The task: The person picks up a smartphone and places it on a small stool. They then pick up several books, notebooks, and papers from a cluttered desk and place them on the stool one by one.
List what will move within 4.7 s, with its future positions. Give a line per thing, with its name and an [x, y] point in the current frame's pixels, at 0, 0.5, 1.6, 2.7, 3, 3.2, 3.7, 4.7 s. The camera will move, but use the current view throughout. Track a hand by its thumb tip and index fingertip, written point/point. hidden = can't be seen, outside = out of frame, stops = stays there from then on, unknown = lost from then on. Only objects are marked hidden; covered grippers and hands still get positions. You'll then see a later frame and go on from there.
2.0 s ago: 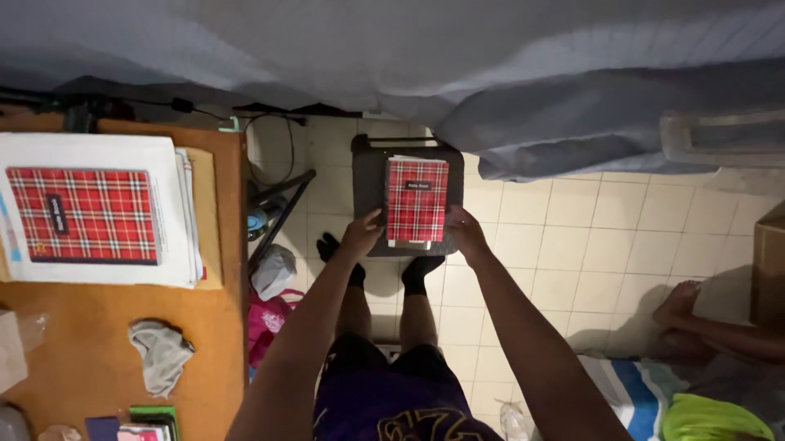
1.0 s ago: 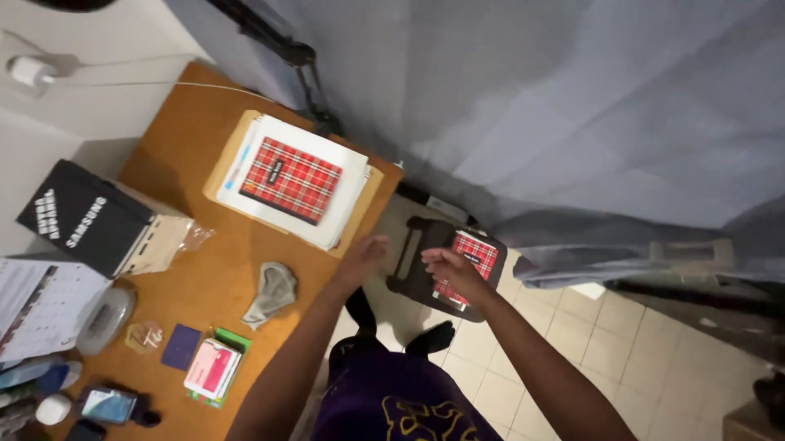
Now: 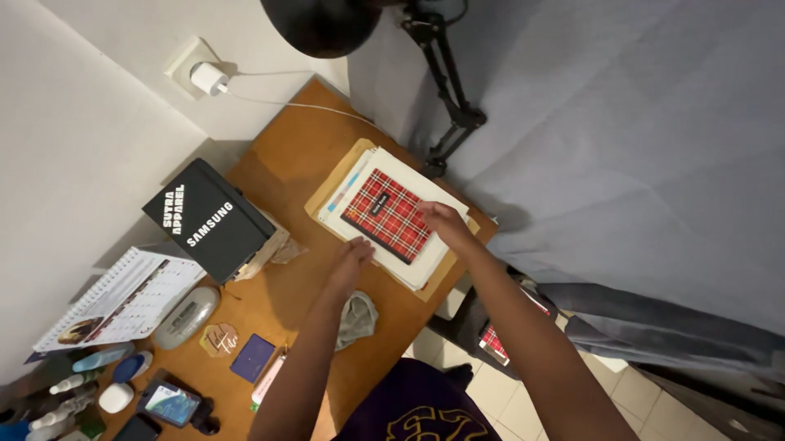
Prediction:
red plaid notebook: [389, 216] [392, 219] [451, 293] [523, 354] [525, 343] [527, 335] [525, 324] [523, 316]
left hand: [369, 245]/[361, 239] [374, 236]/[368, 229] [424, 299]/[428, 269] [504, 351]/[498, 334] [511, 339]/[503, 330] [512, 328]/[506, 321] [509, 320]/[501, 316] [486, 381]/[486, 378]
right hand: [423, 219]/[418, 205] [425, 223]/[424, 213] [486, 312]/[482, 299] [563, 376]/[558, 370] [557, 364]/[554, 356] [555, 351]/[554, 340] [550, 338]/[551, 334] [541, 373]/[530, 360]

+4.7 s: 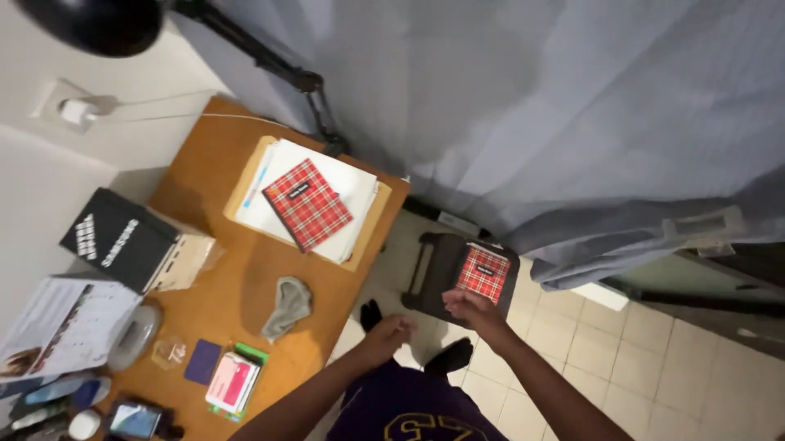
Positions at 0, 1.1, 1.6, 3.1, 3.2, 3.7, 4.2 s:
red plaid notebook: [308, 205] [306, 203] [307, 212] [470, 310] [474, 312] [480, 315] [483, 289]
left hand: [411, 331]/[414, 329] [268, 238]/[270, 228] [281, 228]/[276, 216] [445, 308]/[445, 289] [452, 311]/[449, 295] [464, 310]/[463, 298] [459, 286]/[460, 277]
right hand: [452, 307]/[444, 299] [327, 211]/[324, 199] [321, 225]/[321, 208] [498, 328]/[499, 312] [500, 328]/[502, 315] [500, 327]/[501, 312] [509, 289]/[508, 280]

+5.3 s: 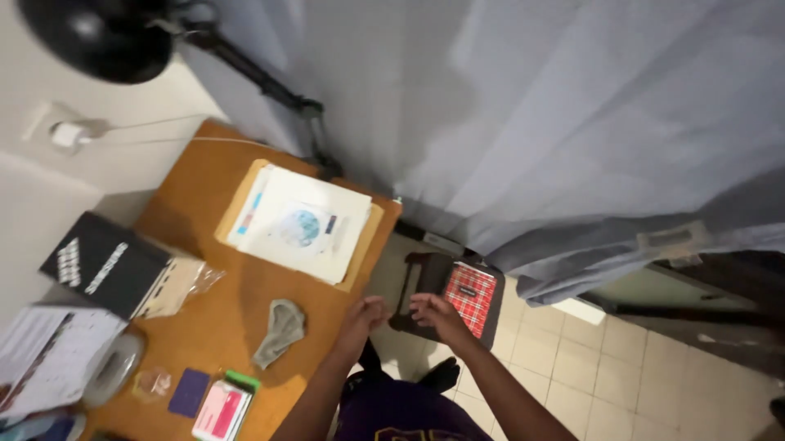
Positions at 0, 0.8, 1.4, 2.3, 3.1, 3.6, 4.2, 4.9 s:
CD in white sleeve: [300, 228] [300, 228] [296, 224] [298, 227] [426, 283] [469, 332] [469, 324] [465, 294]
left hand: [379, 306]/[384, 300] [297, 269]/[293, 262] [281, 259]/[277, 253] [286, 253]/[275, 247] [405, 299]/[398, 279] [448, 322]/[448, 313] [458, 323]/[453, 309] [446, 297]/[445, 291]
right hand: [419, 306]/[412, 297] [343, 263]/[338, 253] [306, 227]/[309, 208] [338, 258]/[336, 244] [445, 290]/[448, 272] [497, 346]/[495, 324] [499, 332]/[499, 317] [488, 296]/[487, 285]

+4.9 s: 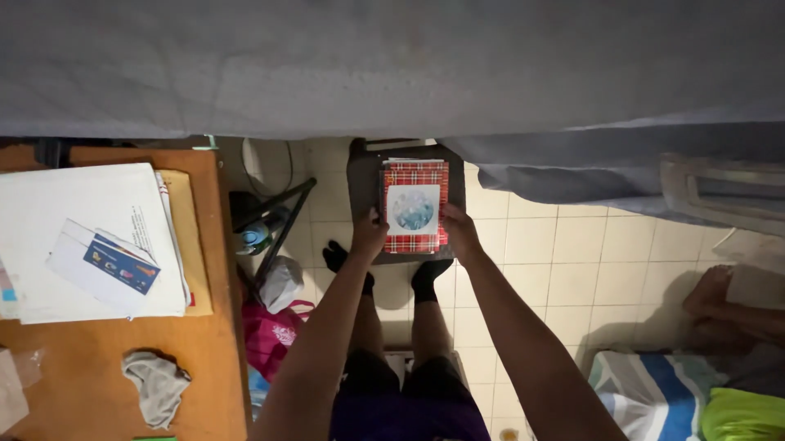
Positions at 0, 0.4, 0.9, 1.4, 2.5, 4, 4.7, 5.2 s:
white envelope with blue card: [106, 262] [106, 262] [106, 262] [106, 262] [106, 262] [130, 301] [204, 321] [358, 293]
left hand: [388, 226]/[385, 215] [395, 223]/[385, 203] [383, 243]/[379, 225] [359, 321]/[359, 288] [105, 422]/[109, 386] [90, 331]/[70, 316] [161, 350]/[155, 327] [323, 311]/[322, 291]
right hand: [434, 221]/[430, 202] [435, 216]/[433, 198] [437, 239]/[436, 223] [419, 315]/[409, 285] [193, 382]/[174, 358] [134, 333]/[139, 306] [196, 368]/[197, 344] [381, 321]/[382, 304]

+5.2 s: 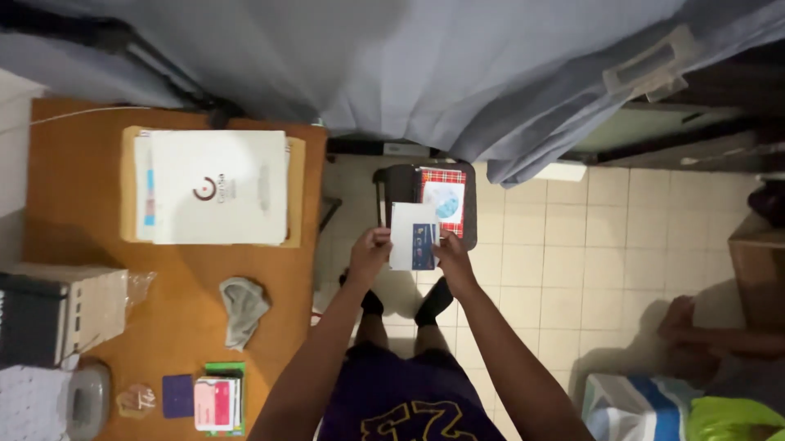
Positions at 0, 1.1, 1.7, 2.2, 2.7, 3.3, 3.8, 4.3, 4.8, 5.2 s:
white envelope with blue card: [413, 236] [440, 198] stops
white GenSa folder: [220, 187] [220, 187] [220, 187] [220, 187] [220, 187] [221, 190] [248, 211] [329, 227] [401, 253] [424, 273]
left hand: [391, 242]/[388, 231] [423, 209]/[420, 201] [321, 226]/[331, 219] [273, 252]/[271, 249] [252, 238]/[254, 248] [238, 245]/[227, 245] [224, 278]/[210, 261] [275, 289]/[267, 266] [353, 273]/[348, 252] [378, 277]/[379, 266]
right hand: [434, 248]/[435, 237] [457, 212]/[457, 201] [406, 234]/[400, 222] [342, 260]/[331, 245] [311, 279]/[301, 267] [300, 279]/[291, 264] [310, 260]/[304, 242] [390, 230]/[388, 212] [448, 267]/[447, 248] [472, 286]/[472, 275]

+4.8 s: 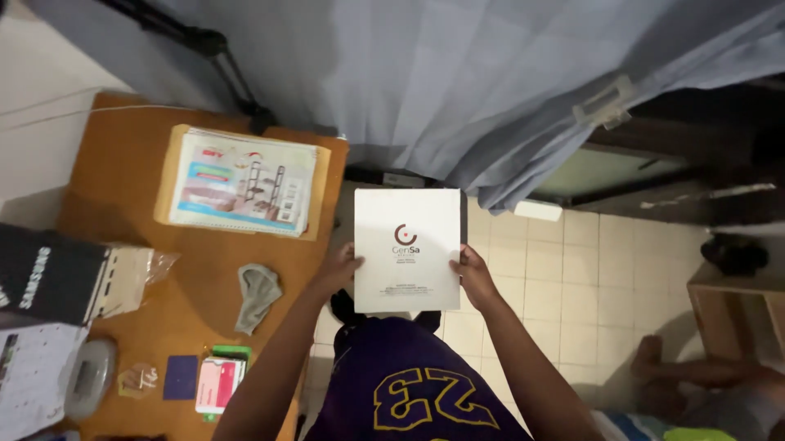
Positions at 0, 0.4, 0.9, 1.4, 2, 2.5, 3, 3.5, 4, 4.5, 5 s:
white GenSa folder: [407, 250] [424, 276] [436, 266] [435, 238] [433, 229] stops
colorful DIY shoe rack leaflet: [243, 185] [243, 185] [243, 185] [243, 185] [243, 185] [243, 185] [243, 185] [243, 185] [243, 198] [251, 204] [366, 231]
left hand: [368, 259]/[363, 244] [384, 273]/[385, 265] [400, 268]/[397, 261] [405, 239]/[403, 233] [407, 256]/[404, 248] [388, 285]/[383, 276] [300, 255]/[302, 254] [267, 222]/[272, 242] [266, 231]/[266, 240] [270, 238]/[249, 232] [348, 278]/[339, 249]
right hand: [449, 261]/[449, 245] [467, 286]/[466, 278] [473, 273]/[471, 271] [470, 242]/[469, 238] [465, 260]/[462, 254] [413, 276]/[407, 267] [377, 273]/[365, 264] [361, 261]/[351, 250] [364, 264]/[354, 254] [378, 266]/[369, 256] [433, 242]/[428, 227]

